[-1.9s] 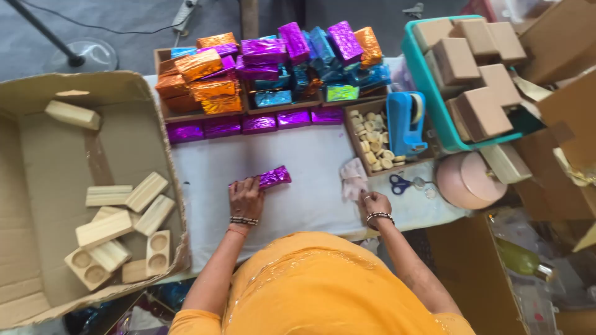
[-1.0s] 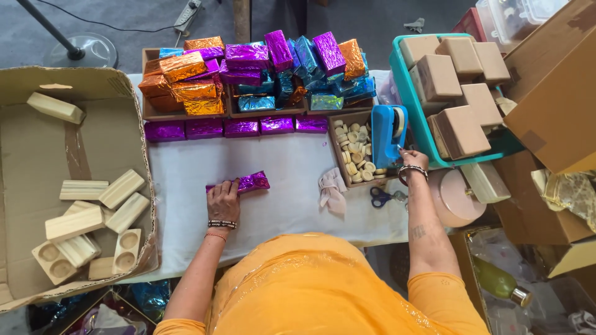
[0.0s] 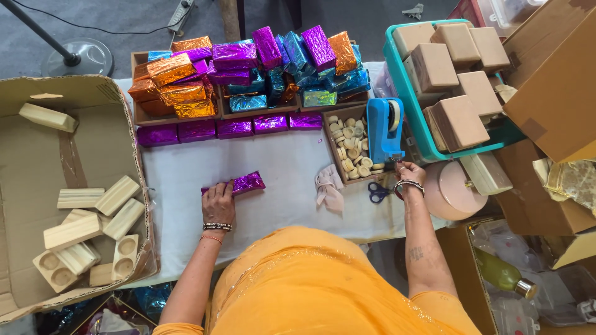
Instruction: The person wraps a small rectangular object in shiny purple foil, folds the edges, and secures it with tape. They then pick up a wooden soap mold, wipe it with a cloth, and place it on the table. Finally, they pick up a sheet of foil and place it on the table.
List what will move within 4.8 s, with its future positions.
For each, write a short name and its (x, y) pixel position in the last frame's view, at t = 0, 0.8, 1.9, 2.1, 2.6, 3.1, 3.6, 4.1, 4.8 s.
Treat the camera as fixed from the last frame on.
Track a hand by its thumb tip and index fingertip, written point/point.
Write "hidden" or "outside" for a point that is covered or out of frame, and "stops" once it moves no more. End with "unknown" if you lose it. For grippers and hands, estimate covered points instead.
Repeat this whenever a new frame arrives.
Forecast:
left hand: (230, 194)/(231, 181) (242, 196)/(242, 181) (232, 189)/(238, 179) (231, 189)/(238, 178) (230, 190)/(238, 179) (243, 185)/(231, 163) (242, 189)/(232, 172) (232, 180)/(232, 174) (239, 192)/(234, 182)
right hand: (398, 160)/(398, 164) (378, 182)/(380, 180) (245, 184)/(258, 180) (247, 185)/(256, 184) (266, 192)/(275, 192) (266, 192)/(267, 188) (255, 191)/(258, 173) stops

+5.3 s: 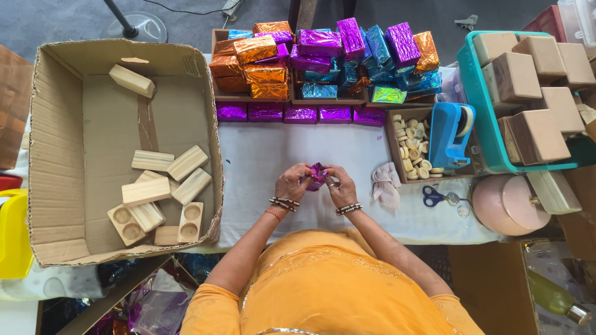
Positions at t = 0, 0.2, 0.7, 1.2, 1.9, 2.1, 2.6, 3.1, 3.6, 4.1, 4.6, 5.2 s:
left hand: (310, 177)/(311, 172) (313, 176)/(314, 172) (314, 175)/(314, 171) (313, 179)/(300, 161) (307, 179)/(310, 171) (310, 178)/(312, 171) (314, 177)/(307, 162) (316, 176)/(316, 174) stops
right hand: (325, 177)/(324, 172) (323, 176)/(322, 170) (323, 176)/(321, 168) (323, 177)/(323, 168) (327, 182)/(325, 171) (325, 179)/(323, 171) (324, 177)/(325, 169) (325, 178)/(322, 172) (322, 178)/(323, 173) (329, 185)/(320, 176) (325, 183)/(322, 175) (332, 189)/(322, 177)

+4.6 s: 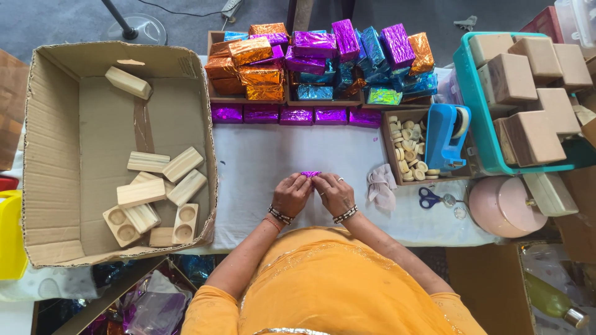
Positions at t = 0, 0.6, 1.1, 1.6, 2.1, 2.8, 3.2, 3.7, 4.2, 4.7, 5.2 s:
right hand: (318, 185)/(315, 177) (325, 191)/(315, 180) (429, 162)/(429, 158) (457, 148)/(460, 150) (457, 151)/(457, 154) (456, 164)/(455, 167) (453, 169)/(452, 173) (422, 176)/(422, 173) (316, 172)/(317, 173) (313, 176)/(318, 173) (314, 177)/(326, 181)

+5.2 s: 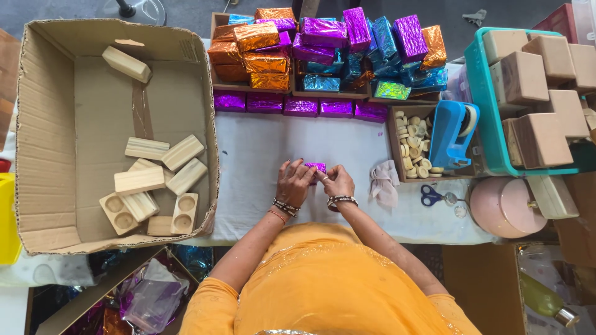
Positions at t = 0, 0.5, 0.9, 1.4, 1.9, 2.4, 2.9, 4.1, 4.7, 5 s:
purple foil-wrapped block: (315, 172) (315, 171) (307, 170) (315, 169) (317, 178) (324, 179) (322, 178) (329, 177) (322, 178) (325, 175)
left hand: (310, 176)/(314, 167) (313, 180)/(313, 168) (305, 174)/(303, 163) (296, 177)/(289, 167) (309, 187)/(312, 173) (322, 175)/(319, 174) (318, 187)/(309, 171) (337, 182)/(323, 181) (301, 181)/(303, 169) (315, 184)/(316, 171)
right hand: (318, 172)/(329, 177) (317, 176)/(328, 173) (324, 181)/(332, 176) (317, 179)/(317, 176) (323, 188)/(326, 169) (325, 189)/(327, 171) (325, 189)/(330, 172) (332, 193)/(332, 175) (328, 190)/(332, 173) (332, 187)/(338, 170)

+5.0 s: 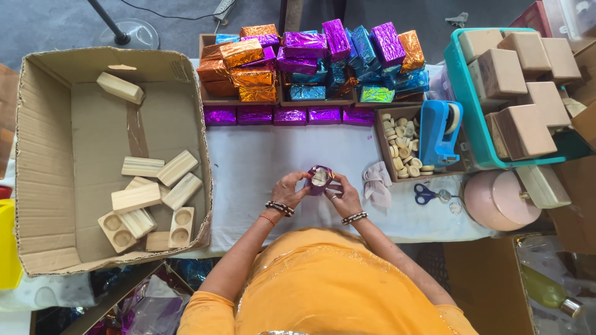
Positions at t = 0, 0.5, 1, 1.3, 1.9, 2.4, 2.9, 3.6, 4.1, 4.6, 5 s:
left hand: (309, 189)/(309, 177) (313, 183)/(313, 178) (314, 182)/(307, 165) (314, 184)/(315, 173) (317, 184)/(316, 181) stops
right hand: (326, 191)/(331, 174) (325, 183)/(322, 175) (323, 182)/(326, 174) (323, 183)/(323, 172) (324, 190)/(321, 181) (329, 189)/(322, 181) (331, 190)/(325, 184) (401, 171)/(401, 168) (455, 149)/(457, 153) (452, 146)/(453, 150) (455, 158)/(453, 162)

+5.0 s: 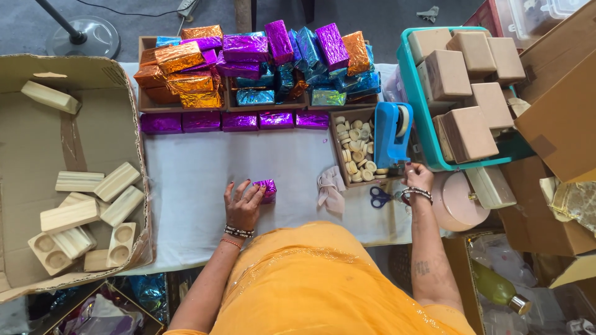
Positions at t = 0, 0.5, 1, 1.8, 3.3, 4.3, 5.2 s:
purple foil-wrapped block: (264, 191) (264, 191) (268, 190) (266, 189) (267, 191) (252, 211) (261, 194)
left hand: (257, 196)/(263, 187) (257, 195)/(263, 187) (262, 196)/(267, 189) (261, 196)/(263, 192) (260, 197)/(262, 187) (235, 213)/(231, 218) (230, 203)/(234, 199)
right hand: (407, 162)/(406, 167) (401, 169)/(402, 171) (385, 176)/(385, 176) (274, 186)/(277, 187) (276, 197)/(281, 187) (267, 208)/(274, 210) (300, 193)/(299, 198)

